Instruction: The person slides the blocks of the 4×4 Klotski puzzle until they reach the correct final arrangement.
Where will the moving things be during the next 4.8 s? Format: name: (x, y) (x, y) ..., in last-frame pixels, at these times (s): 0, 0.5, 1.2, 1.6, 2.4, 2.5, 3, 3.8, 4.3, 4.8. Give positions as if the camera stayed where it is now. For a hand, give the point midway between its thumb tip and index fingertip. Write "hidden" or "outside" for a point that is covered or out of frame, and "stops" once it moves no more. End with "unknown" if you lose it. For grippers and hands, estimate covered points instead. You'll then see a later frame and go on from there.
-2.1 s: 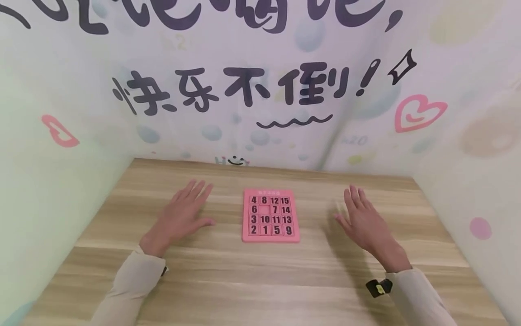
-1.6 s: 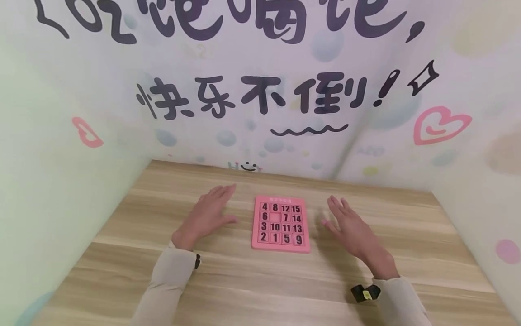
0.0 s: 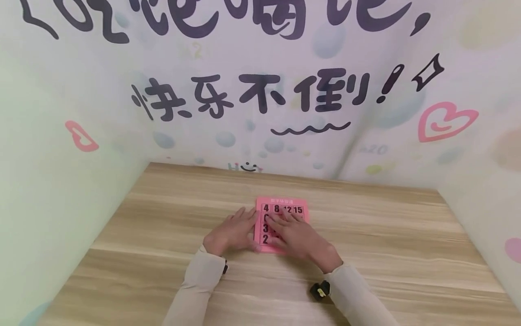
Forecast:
pink tile number 3: (265, 228) (265, 228) (265, 228) (265, 228) (265, 227) (265, 226) (264, 222) (264, 216) stops

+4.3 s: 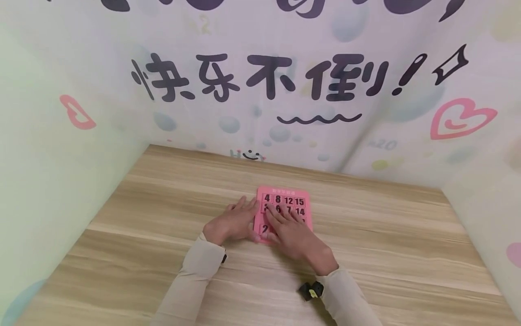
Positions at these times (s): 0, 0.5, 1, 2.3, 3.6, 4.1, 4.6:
pink tile number 2: (265, 229) (265, 229) (265, 226) (266, 218) stops
right hand: (264, 222) (266, 242) (262, 244) (262, 232) (273, 247) (271, 245) (268, 244)

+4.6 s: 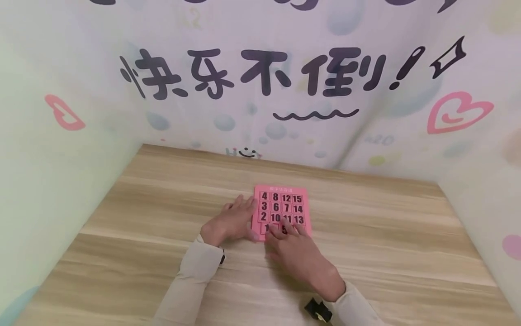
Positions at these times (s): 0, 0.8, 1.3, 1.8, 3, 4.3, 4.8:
right hand: (266, 243) (263, 243) (288, 239) (291, 239) (277, 242) (301, 240) (299, 240)

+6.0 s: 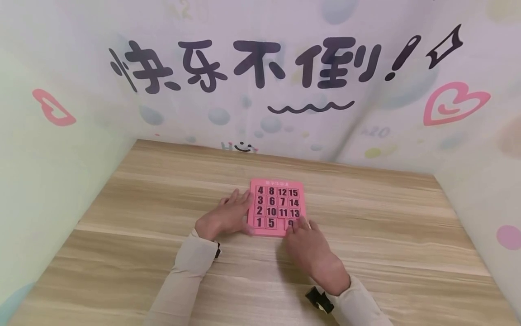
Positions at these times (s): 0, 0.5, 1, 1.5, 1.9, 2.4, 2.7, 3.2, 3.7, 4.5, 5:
pink tile number 13: (295, 213) (295, 213) (295, 213) (294, 214) (294, 215) (294, 217) (295, 221) stops
right hand: (290, 234) (288, 234) (283, 235) (290, 222) (289, 224) (288, 228) (288, 229) (290, 234) (289, 229) (290, 215) (289, 220)

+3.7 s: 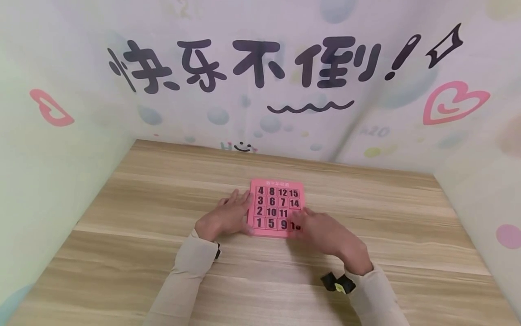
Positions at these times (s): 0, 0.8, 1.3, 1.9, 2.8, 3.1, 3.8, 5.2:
right hand: (289, 229) (289, 215) (289, 220) (289, 226) (290, 224) (288, 224) (293, 192) (291, 204)

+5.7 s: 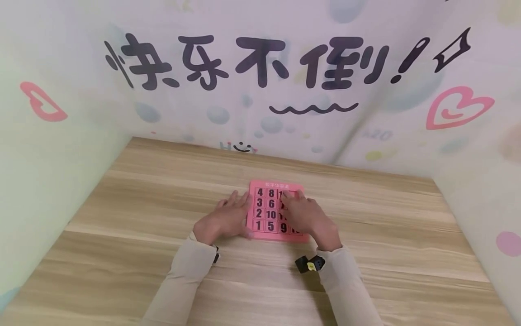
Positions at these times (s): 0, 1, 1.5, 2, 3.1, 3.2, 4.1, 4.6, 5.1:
pink tile number 8: (271, 194) (271, 194) (271, 194) (271, 194) (272, 193) (273, 193) (281, 194) (282, 193) hidden
right hand: (279, 202) (284, 203) (289, 203) (281, 203) (263, 202) (263, 202) (271, 203) (271, 203) (256, 204)

